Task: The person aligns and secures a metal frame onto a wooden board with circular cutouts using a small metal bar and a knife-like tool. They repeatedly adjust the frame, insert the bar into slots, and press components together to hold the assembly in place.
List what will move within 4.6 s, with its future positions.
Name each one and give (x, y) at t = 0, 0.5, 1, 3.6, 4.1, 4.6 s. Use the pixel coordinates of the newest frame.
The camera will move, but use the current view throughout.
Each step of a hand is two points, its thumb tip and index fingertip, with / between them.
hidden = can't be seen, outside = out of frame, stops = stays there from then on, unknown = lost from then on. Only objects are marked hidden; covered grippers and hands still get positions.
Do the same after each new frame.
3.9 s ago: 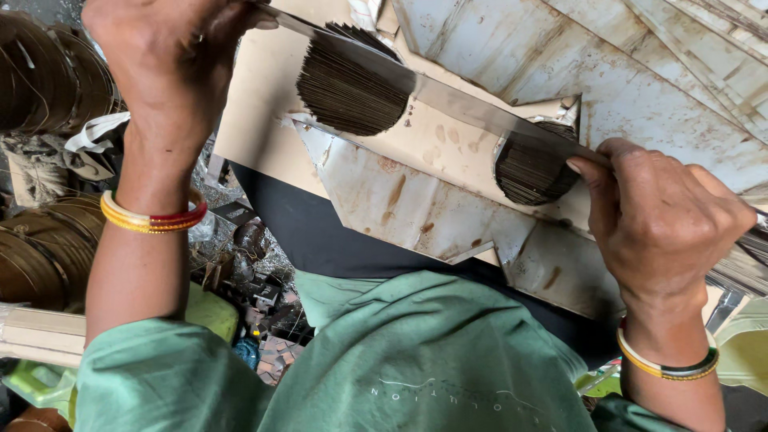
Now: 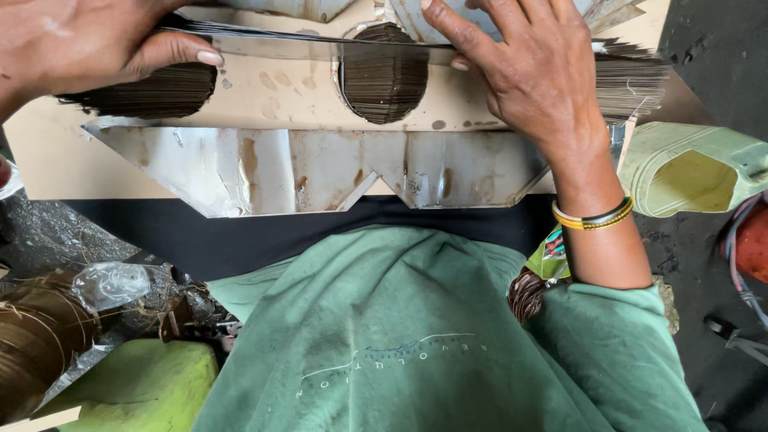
notched thin steel lamination sheet: (372, 48) (368, 43) (381, 65) hidden hidden hidden
notched thin steel lamination sheet: (374, 152) (374, 152) (374, 152) (425, 71) (444, 55) (434, 62)
left hand: (212, 63)/(207, 9) (232, 63)/(187, 27) (317, 136)/(312, 77) (390, 87)/(406, 67) (390, 69)/(413, 42) (411, 69)/(440, 43)
right hand: (463, 64)/(445, 15) (485, 66)/(473, 19) (438, 129)/(455, 68) (685, 108)/(685, 113) unknown

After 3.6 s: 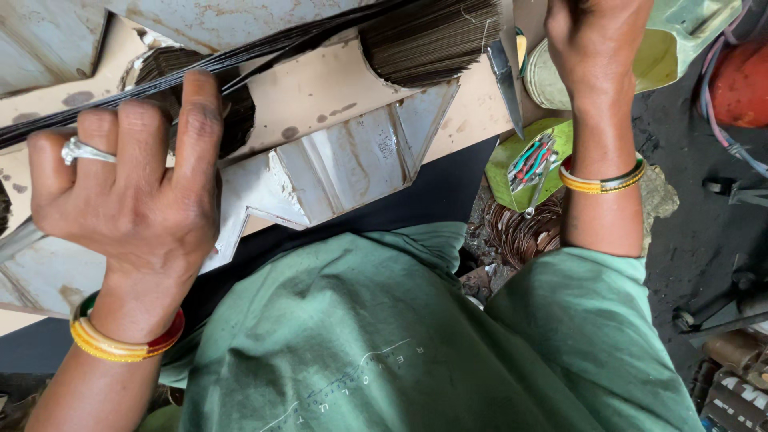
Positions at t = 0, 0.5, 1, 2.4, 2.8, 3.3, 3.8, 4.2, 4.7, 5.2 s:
notched thin steel lamination sheet: (246, 76) (232, 59) (250, 62) (187, 61) (187, 58) (154, 68) (123, 62) (123, 59) (126, 58) (137, 73)
left hand: (177, 124)/(182, 96) (161, 107)/(164, 68) (185, 96)/(195, 57) (108, 98)/(94, 89) (112, 105)/(89, 83) outside outside outside outside outside

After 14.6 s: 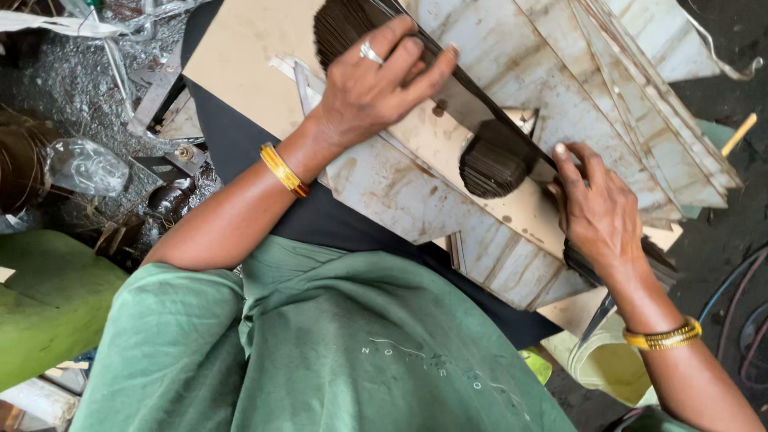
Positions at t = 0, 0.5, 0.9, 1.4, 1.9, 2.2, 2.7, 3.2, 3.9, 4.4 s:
notched thin steel lamination sheet: (458, 212) (458, 212) (453, 221) (449, 218) (454, 218) (454, 228) (453, 242) (450, 143) (468, 120) (473, 114)

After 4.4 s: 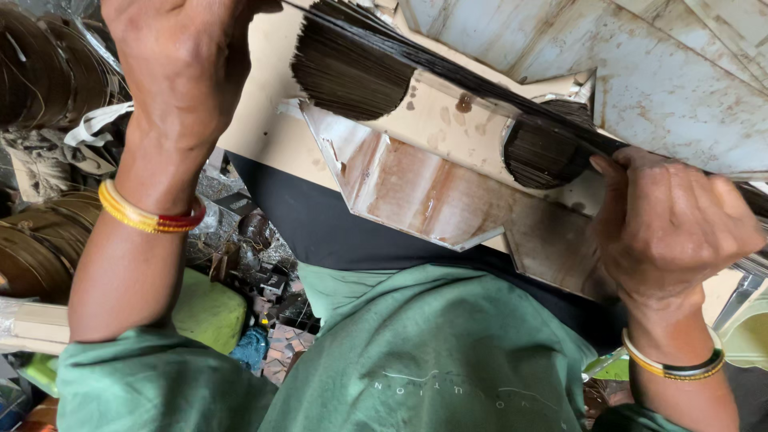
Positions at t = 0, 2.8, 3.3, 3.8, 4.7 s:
notched thin steel lamination sheet: (510, 102) (564, 121) (570, 123) (565, 136) hidden
left hand: (225, 14)/(249, 5) (450, 96)/(480, 26) (482, 101)/(508, 38) unknown
right hand: (612, 166)/(632, 173) (660, 175)/(680, 132) (659, 176)/(681, 136) (613, 211)/(667, 173) (520, 254)/(558, 205)

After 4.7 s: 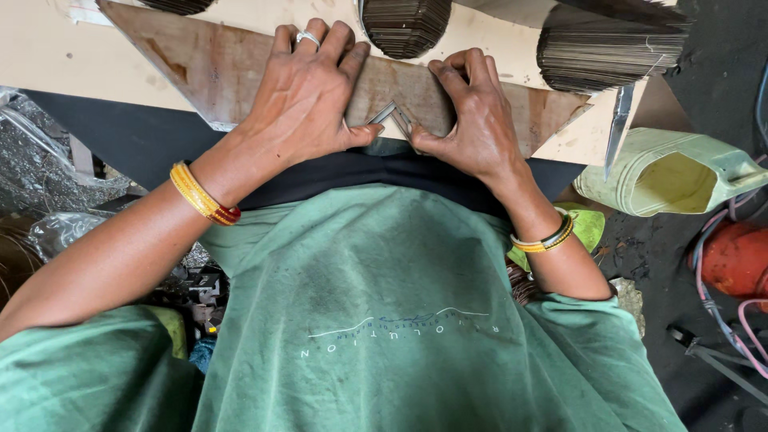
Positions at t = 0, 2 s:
rusty notched steel lamination sheet: (394, 83) outside
left hand: (370, 130)/(354, 47) outside

